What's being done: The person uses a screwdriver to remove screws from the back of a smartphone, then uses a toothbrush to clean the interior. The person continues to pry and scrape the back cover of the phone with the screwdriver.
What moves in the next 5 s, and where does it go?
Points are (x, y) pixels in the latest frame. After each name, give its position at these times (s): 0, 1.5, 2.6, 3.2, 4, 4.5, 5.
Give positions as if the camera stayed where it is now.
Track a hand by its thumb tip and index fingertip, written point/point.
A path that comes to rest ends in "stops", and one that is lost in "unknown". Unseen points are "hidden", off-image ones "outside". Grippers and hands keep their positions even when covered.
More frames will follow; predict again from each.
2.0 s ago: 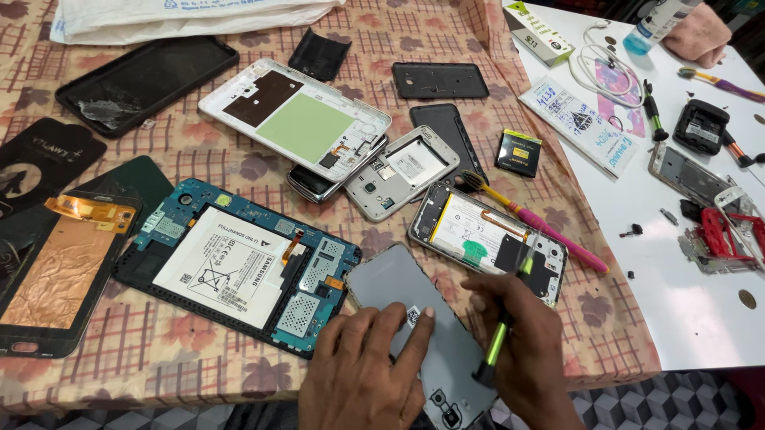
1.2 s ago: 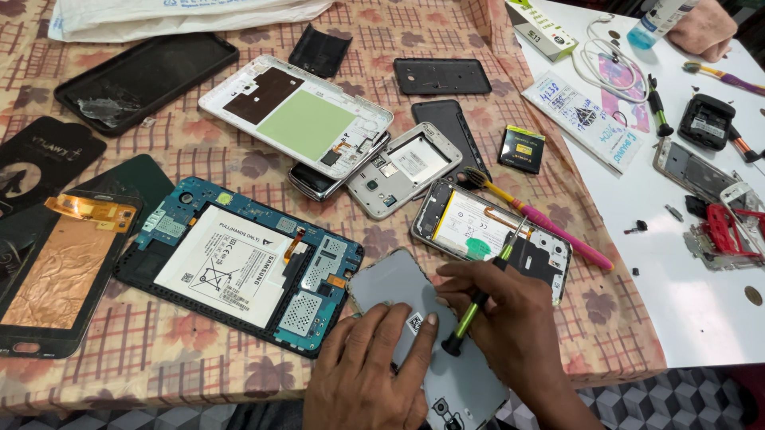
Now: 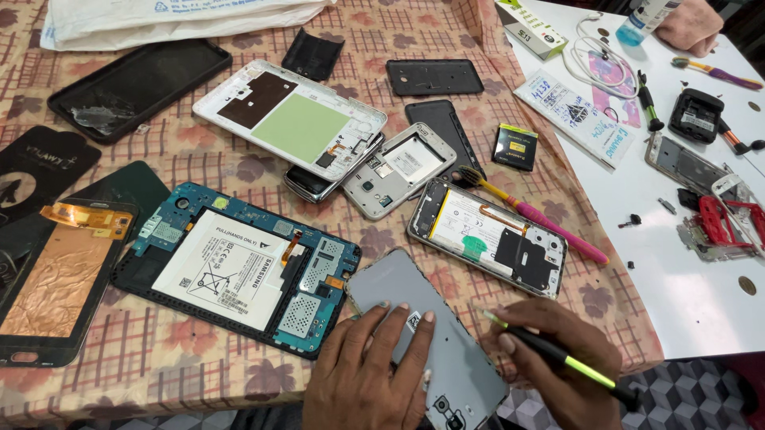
green and black screwdriver: (559, 356) (549, 376) (547, 371) (561, 359) (506, 353) (569, 364) (609, 354)
left hand: (421, 372)/(422, 321) (425, 372)/(427, 320) (422, 372)/(426, 320) (423, 373)/(427, 321) (422, 372)/(427, 322) (426, 372)/(429, 319) (458, 415)/(419, 318)
right hand: (510, 341)/(506, 317) (494, 344)/(497, 328) (494, 340)/(496, 324) (511, 342)/(503, 324) (467, 318)/(473, 307) (509, 339)/(515, 333) (620, 359)/(556, 296)

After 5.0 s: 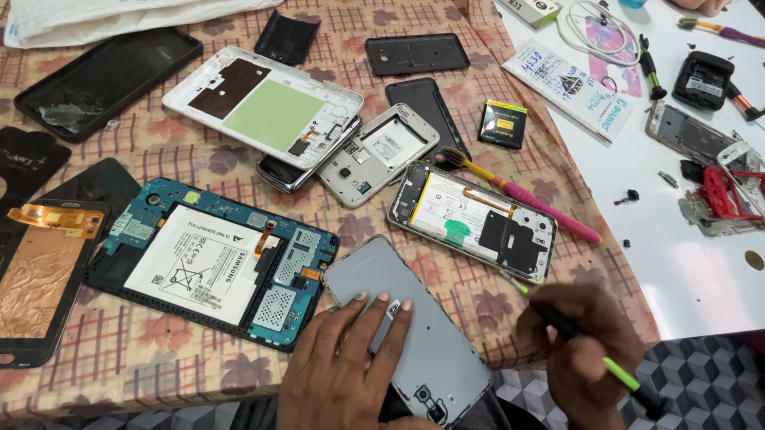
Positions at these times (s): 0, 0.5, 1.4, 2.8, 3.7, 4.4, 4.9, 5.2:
green and black screwdriver: (586, 346) (587, 363) (584, 359) (577, 398) (566, 377) (462, 408) (458, 405) (518, 369)
grey phone back cover: (406, 330) (407, 329) (409, 330) (407, 328) (404, 330) (400, 326) (415, 321) (431, 321)
left hand: (433, 410)/(396, 311) (437, 410)/(390, 309) (436, 411)/(392, 311) (436, 403)/(410, 311) (414, 376)/(408, 310) (416, 394)/(413, 377) (356, 372)/(324, 335) (413, 410)/(381, 337)
right hand: (593, 352)/(537, 285) (651, 388)/(572, 377) (616, 394)/(559, 343) (514, 365)/(518, 352) (546, 370)/(529, 341) (471, 423)/(475, 408) (448, 393)/(440, 375) (493, 377)/(485, 359)

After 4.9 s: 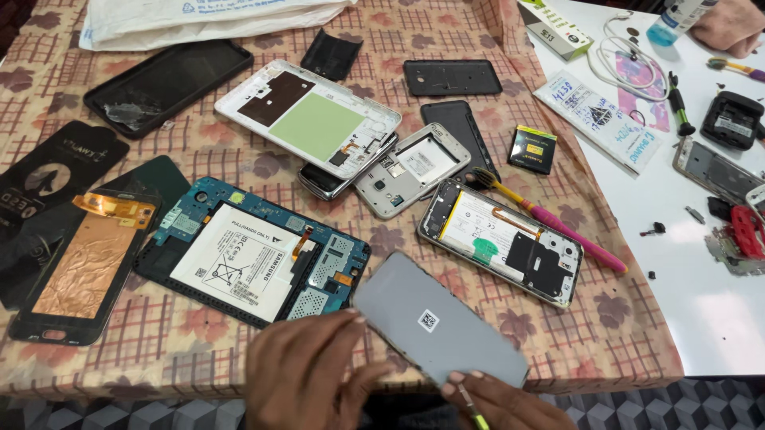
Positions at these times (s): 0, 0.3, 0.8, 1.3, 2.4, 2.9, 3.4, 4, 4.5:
green and black screwdriver: (476, 414) (539, 381) (550, 306) (494, 331) (484, 337) (489, 340) (479, 357) (457, 370) (435, 370)
grey phone back cover: (439, 327) (455, 328) (457, 336) (449, 341) stops
left hand: (386, 371)/(354, 334) (437, 412)/(407, 340) (442, 410)/(418, 357) (436, 399)/(410, 354) (431, 390)/(411, 355) (430, 392)/(411, 355) (427, 388)/(411, 353) (412, 378)/(410, 352) (410, 369)/(401, 352)
right hand: (466, 402)/(458, 383) (513, 388)/(506, 370) (491, 299)/(487, 280) (460, 324)/(458, 305) (450, 327)/(448, 310) (455, 323)/(450, 303) (448, 336)/(448, 314) (437, 349)/(441, 331) (430, 367)/(429, 338)

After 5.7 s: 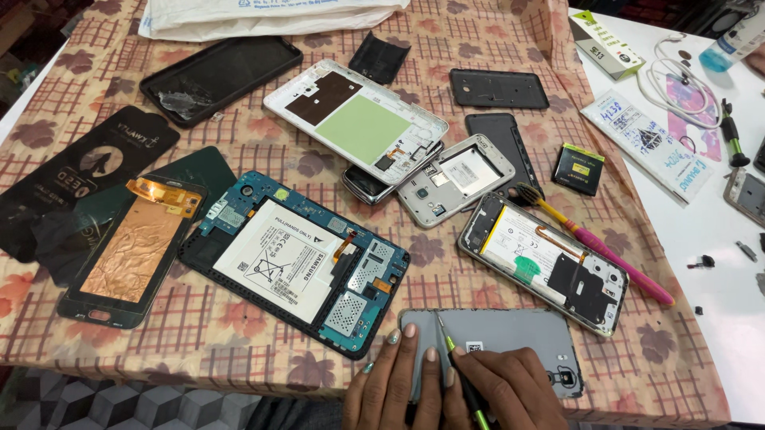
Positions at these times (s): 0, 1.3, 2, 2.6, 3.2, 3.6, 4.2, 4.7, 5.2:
green and black screwdriver: (464, 382) (471, 385) (459, 388) (466, 390) (453, 391) (472, 397) (458, 394) stops
left hand: (437, 380)/(428, 353) (428, 373)/(421, 345) (429, 373)/(420, 345) (427, 375)/(419, 346) (429, 381)/(413, 353) (417, 378)/(411, 355) (422, 380)/(412, 354) stops
right hand: (451, 376)/(462, 354) (458, 366)/(469, 352) (445, 378)/(455, 358) (447, 376)/(459, 357) (442, 379)/(451, 365) (453, 375)/(466, 361) (444, 378)/(454, 363) stops

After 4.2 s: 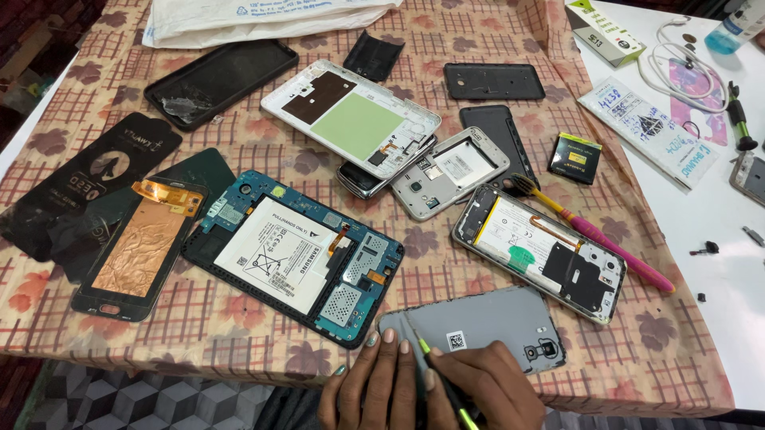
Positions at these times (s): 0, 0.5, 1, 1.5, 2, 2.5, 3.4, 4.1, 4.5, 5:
green and black screwdriver: (445, 382) (442, 381) (444, 380) (440, 382) (439, 385) (440, 385) (447, 386) (474, 374) (455, 381) (517, 346)
left hand: (412, 370)/(404, 346) (413, 370)/(403, 348) (415, 371)/(403, 347) (416, 372)/(402, 348) (417, 374)/(403, 350) (415, 374)/(403, 348) (415, 374)/(405, 350) (427, 384)/(403, 351) (407, 376)/(397, 352) outside
right hand: (432, 367)/(441, 352) (427, 364)/(437, 352) (429, 369)/(440, 351) (427, 370)/(433, 352) (426, 371)/(433, 353) (429, 366)/(436, 352) (433, 369)/(442, 352) (458, 367)/(471, 347) (441, 365)/(450, 347) (481, 338)/(464, 318)

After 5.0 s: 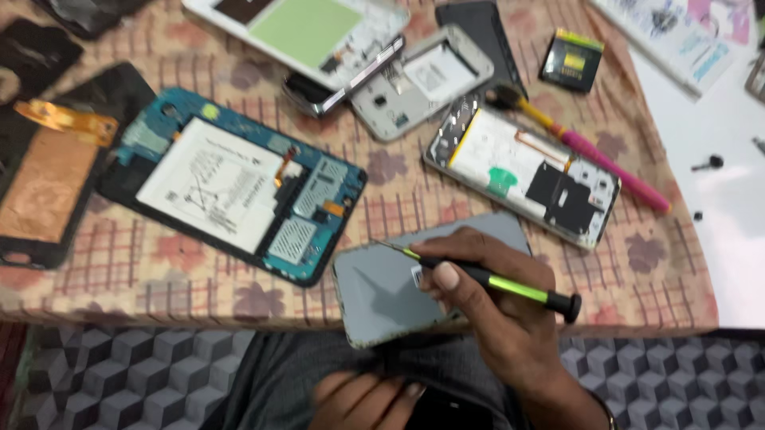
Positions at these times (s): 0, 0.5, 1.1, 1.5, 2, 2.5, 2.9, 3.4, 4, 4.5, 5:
green and black screwdriver: (480, 276) (488, 298) (484, 276) (477, 270) (478, 271) (477, 271) (475, 272) (477, 283) (514, 271) (521, 265) (504, 246)
black smartphone: (452, 412) (452, 412) (478, 424) (475, 416) (470, 416) (482, 425) outside outside hidden hidden hidden
left hand: (421, 394)/(415, 371) outside/(440, 402) outside/(428, 389) outside/(437, 384) outside/(437, 387) outside/(460, 402) outside/(477, 415) outside/(466, 429) (433, 392)/(429, 391) (390, 340)/(369, 305) (392, 337)/(377, 310)
right hand: (442, 269)/(425, 249) (440, 291)/(426, 269) (443, 271)/(428, 248) (437, 263)/(425, 244) (436, 264)/(424, 245) (433, 261)/(423, 244) (432, 265)/(418, 242) (434, 269)/(417, 248) (472, 253)/(484, 231) (460, 247)/(473, 231) (443, 244)/(446, 224)

